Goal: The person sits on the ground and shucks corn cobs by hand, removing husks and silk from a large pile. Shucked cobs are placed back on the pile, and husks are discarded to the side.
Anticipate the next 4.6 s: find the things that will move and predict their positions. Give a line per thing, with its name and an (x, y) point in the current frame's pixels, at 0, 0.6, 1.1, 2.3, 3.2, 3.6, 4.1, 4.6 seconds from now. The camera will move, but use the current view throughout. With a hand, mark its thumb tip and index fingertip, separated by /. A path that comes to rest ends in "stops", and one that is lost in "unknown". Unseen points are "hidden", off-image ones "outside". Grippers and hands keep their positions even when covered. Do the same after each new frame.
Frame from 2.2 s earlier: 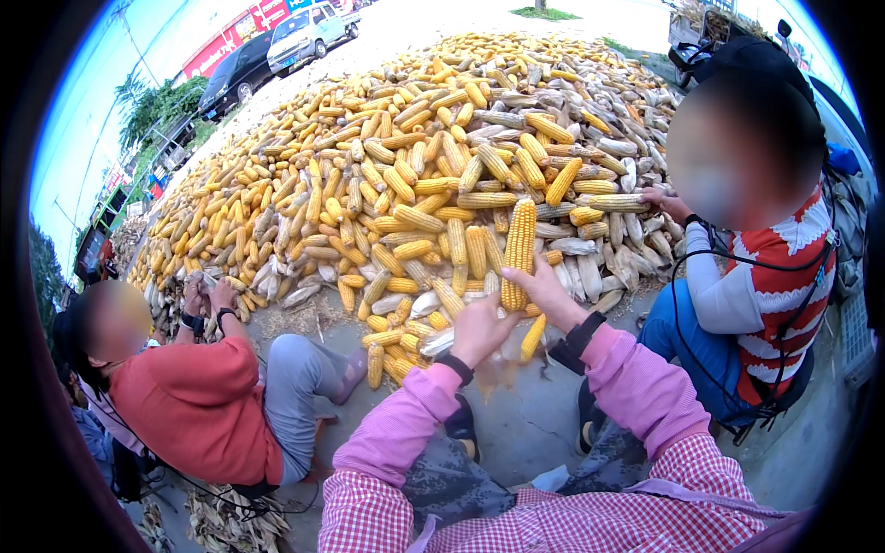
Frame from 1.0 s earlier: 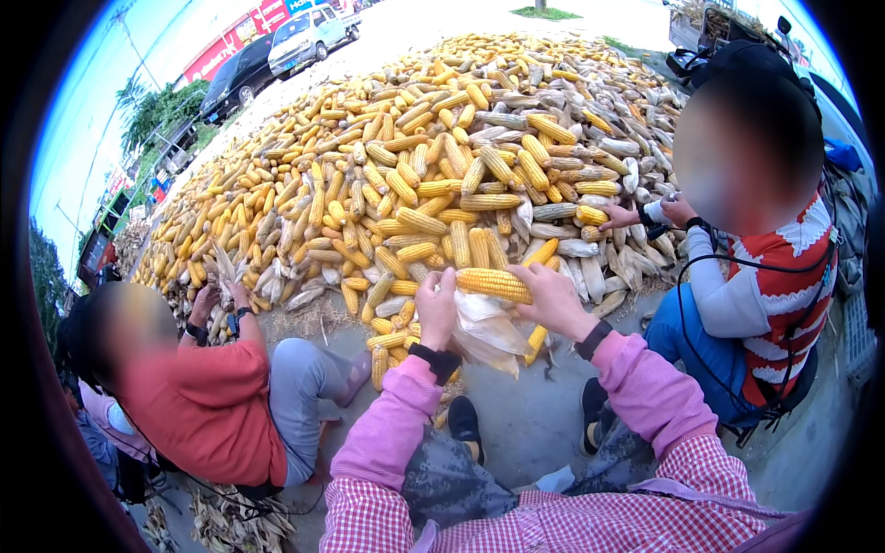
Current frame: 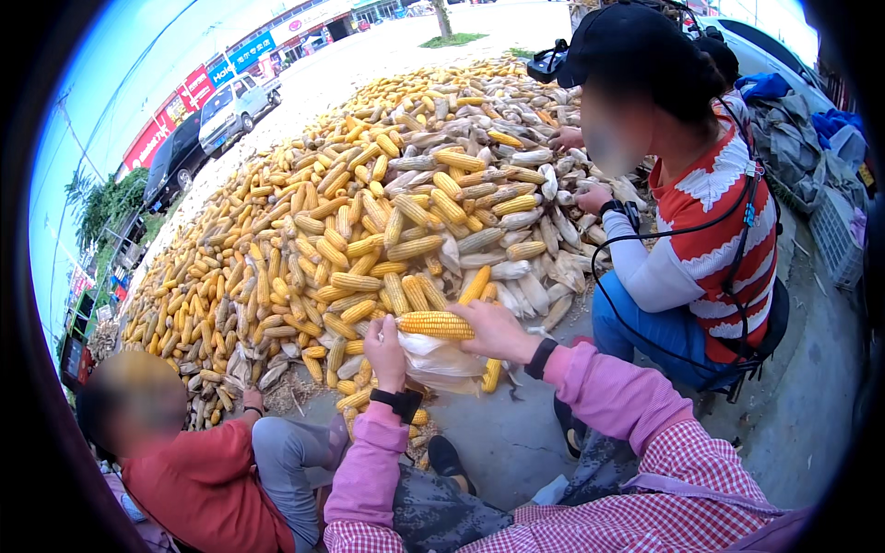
yellow corn cob: (434, 325) (425, 333) (410, 323) (452, 288) (458, 264) (453, 349) (484, 408) (487, 421)
white corn husk: (442, 364) (425, 374) (442, 398) (455, 405) (432, 403) (421, 405) (409, 404) (405, 399)
left hand: (389, 318)/(395, 325) (391, 324)/(388, 328) (420, 335)/(424, 331) (489, 367)/(483, 351) (466, 361)/(457, 349) (456, 364)/(448, 354) (437, 369)/(432, 358) (426, 362)/(425, 352)
right hand: (466, 342)/(452, 310) (450, 353)/(443, 317) (426, 351)/(427, 316) (460, 293)/(461, 304) (466, 282)/(463, 292) (459, 341)/(461, 352) (480, 402)/(496, 400) (489, 426)/(503, 416)

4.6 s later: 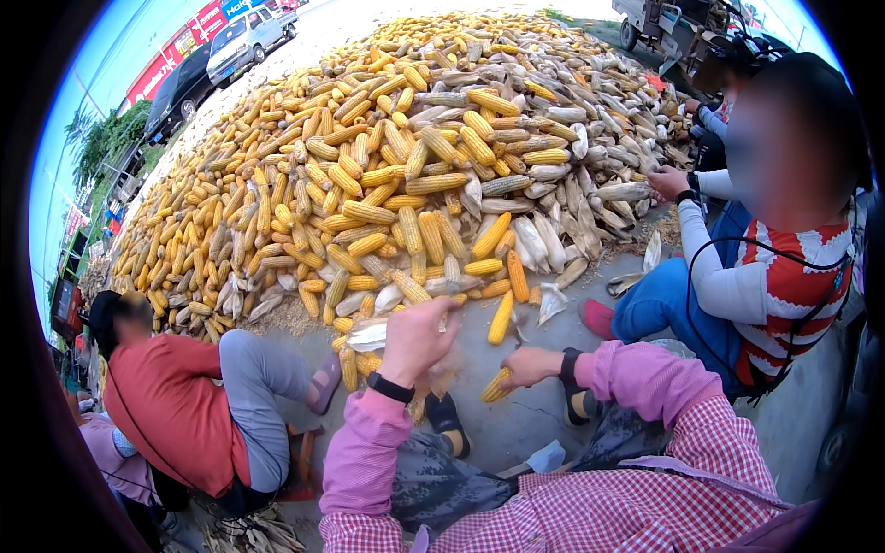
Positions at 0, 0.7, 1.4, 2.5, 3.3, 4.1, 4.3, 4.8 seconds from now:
yellow corn cob: (499, 383) (494, 57) hidden hidden hidden hidden hidden hidden
white corn husk: (437, 362) (422, 360) (461, 312) (634, 421) (667, 487) hidden hidden hidden
left hand: (456, 318)/(456, 307) (437, 306)/(433, 295) (453, 250)/(444, 231) (384, 269)/(385, 255) (485, 290)/(474, 258) (524, 390)/(530, 372) (519, 386)/(517, 369) (541, 370)/(535, 363)
right hand: (502, 389)/(515, 379) (594, 111)/(577, 108) (461, 356)/(443, 288) (627, 433)/(630, 425) (691, 415)/(697, 402) (535, 356)/(536, 349) (530, 366)/(533, 361) (548, 362)/(551, 360)

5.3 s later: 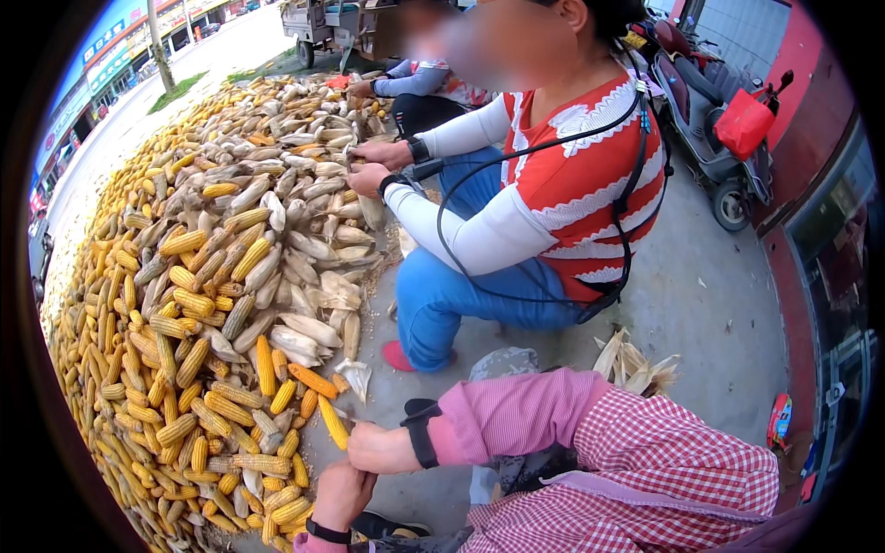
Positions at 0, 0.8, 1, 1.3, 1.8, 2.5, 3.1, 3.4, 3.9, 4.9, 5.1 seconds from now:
left hand: (376, 473)/(369, 471) (372, 475)/(365, 474) (370, 476)/(363, 474) (360, 473)/(356, 474) (358, 483)/(352, 481) (345, 485)/(335, 480) (216, 524)/(212, 517) outside (342, 544)/(331, 538) (266, 478)/(245, 483) (271, 478)/(251, 482)
right hand: (376, 461)/(376, 456) (375, 463)/(373, 458) (375, 463)/(372, 458) (366, 460)/(367, 455) (361, 468)/(362, 464) (349, 466)/(337, 460) (326, 466)/(292, 450) (319, 479)/(287, 462) (313, 480)/(275, 464) (301, 478)/(268, 460) (299, 476)/(268, 458)

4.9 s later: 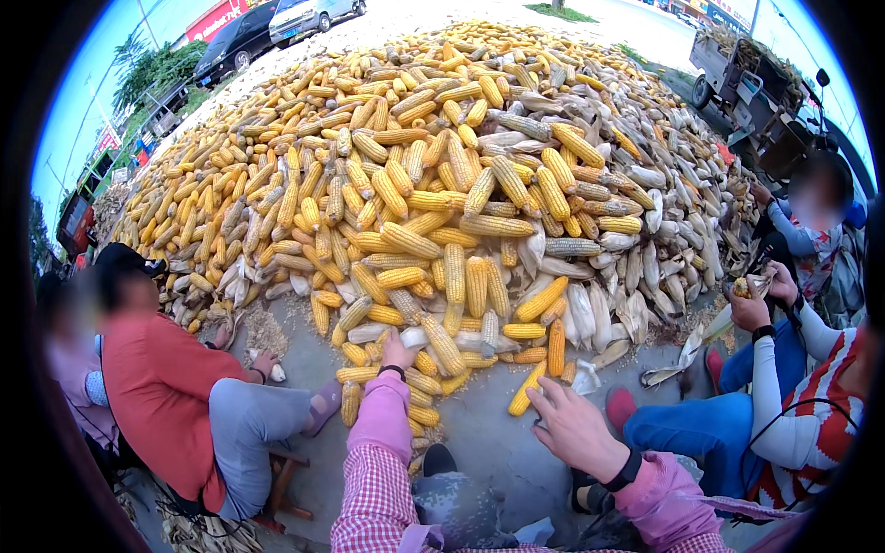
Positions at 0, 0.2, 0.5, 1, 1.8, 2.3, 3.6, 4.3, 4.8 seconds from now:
pale yellow corn cob: (411, 337) (417, 336) (416, 339) (426, 358) (549, 356) (563, 357) (610, 355) (562, 389) (487, 383)
grayish-brown corn husk: (411, 337) (417, 335) (416, 339) (427, 360) (582, 376) (593, 378) (630, 372) (575, 412) (545, 474)
left hand: (422, 347)/(397, 326) (424, 351)/(401, 331) (424, 352)/(400, 337) (431, 369)/(420, 371) (498, 408)/(503, 363) (573, 374)/(556, 329) (619, 377)/(606, 325) (525, 322)/(530, 318) (424, 321)/(448, 318)
right hand: (537, 429)/(536, 390) (535, 425)/(532, 387) (529, 426)/(526, 387) (516, 425)/(510, 388) (604, 315)/(569, 313) (587, 349)/(581, 326) (629, 334)/(619, 327) (587, 350)/(570, 349) (545, 418)/(539, 422)

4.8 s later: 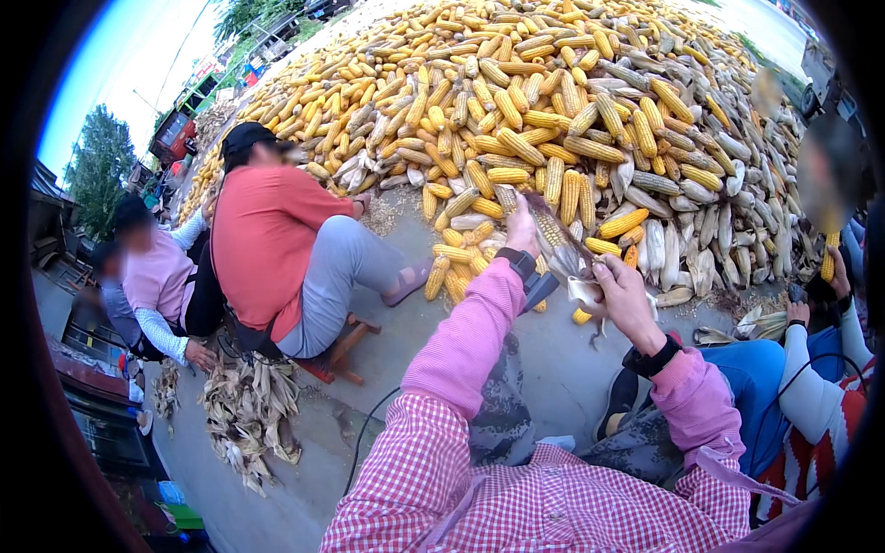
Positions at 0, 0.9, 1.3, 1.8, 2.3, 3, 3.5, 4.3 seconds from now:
pale yellow corn cob: (556, 242) (559, 238) (547, 247) (547, 237) (603, 269) (619, 247) (628, 245) (553, 223)
grayish-brown corn husk: (585, 289) (567, 278) (573, 288) (571, 297) (598, 365) (574, 323) (555, 330) (609, 245)
left hand: (516, 194)/(536, 199) (548, 193)/(544, 188) (518, 196)/(532, 204) (518, 178)/(523, 178) (600, 224)/(608, 220) (613, 260)/(599, 235) (622, 268)/(599, 238) (526, 198)/(541, 210)
right hand: (595, 266)/(590, 274) (566, 295)/(581, 304) (579, 311)/(583, 309) (578, 330)/(588, 326) (614, 251)/(638, 223) (647, 213)/(641, 213) (656, 227)/(650, 223) (645, 232)/(631, 229)

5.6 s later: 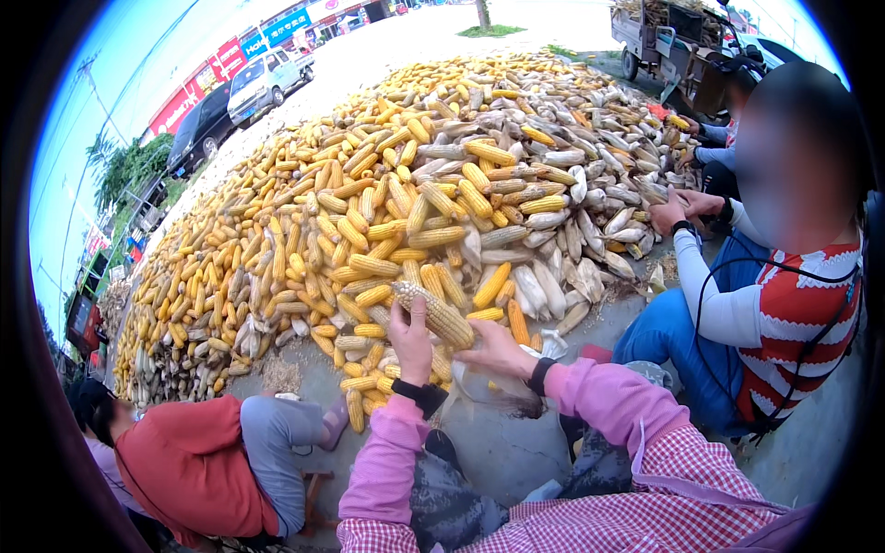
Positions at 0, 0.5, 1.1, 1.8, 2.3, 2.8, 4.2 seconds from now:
pale yellow corn cob: (437, 315) (421, 316) (426, 284) (424, 279) (414, 286) (408, 292) (395, 318)
grayish-brown corn husk: (495, 387) (490, 390) (487, 393) (494, 395) (500, 391) (493, 392) (463, 361)
left hand: (417, 298)/(419, 295) (393, 300)/(402, 294) (456, 309)/(434, 296) (449, 311)/(431, 302) (444, 308)/(440, 305) (442, 305)/(443, 305) (417, 344)/(407, 342)
right hand: (458, 354)/(462, 323) (452, 351)/(462, 338) (444, 346)/(444, 329) (453, 348)/(453, 346) (459, 351)/(452, 343) (461, 352)/(453, 347) (453, 324)/(451, 298)

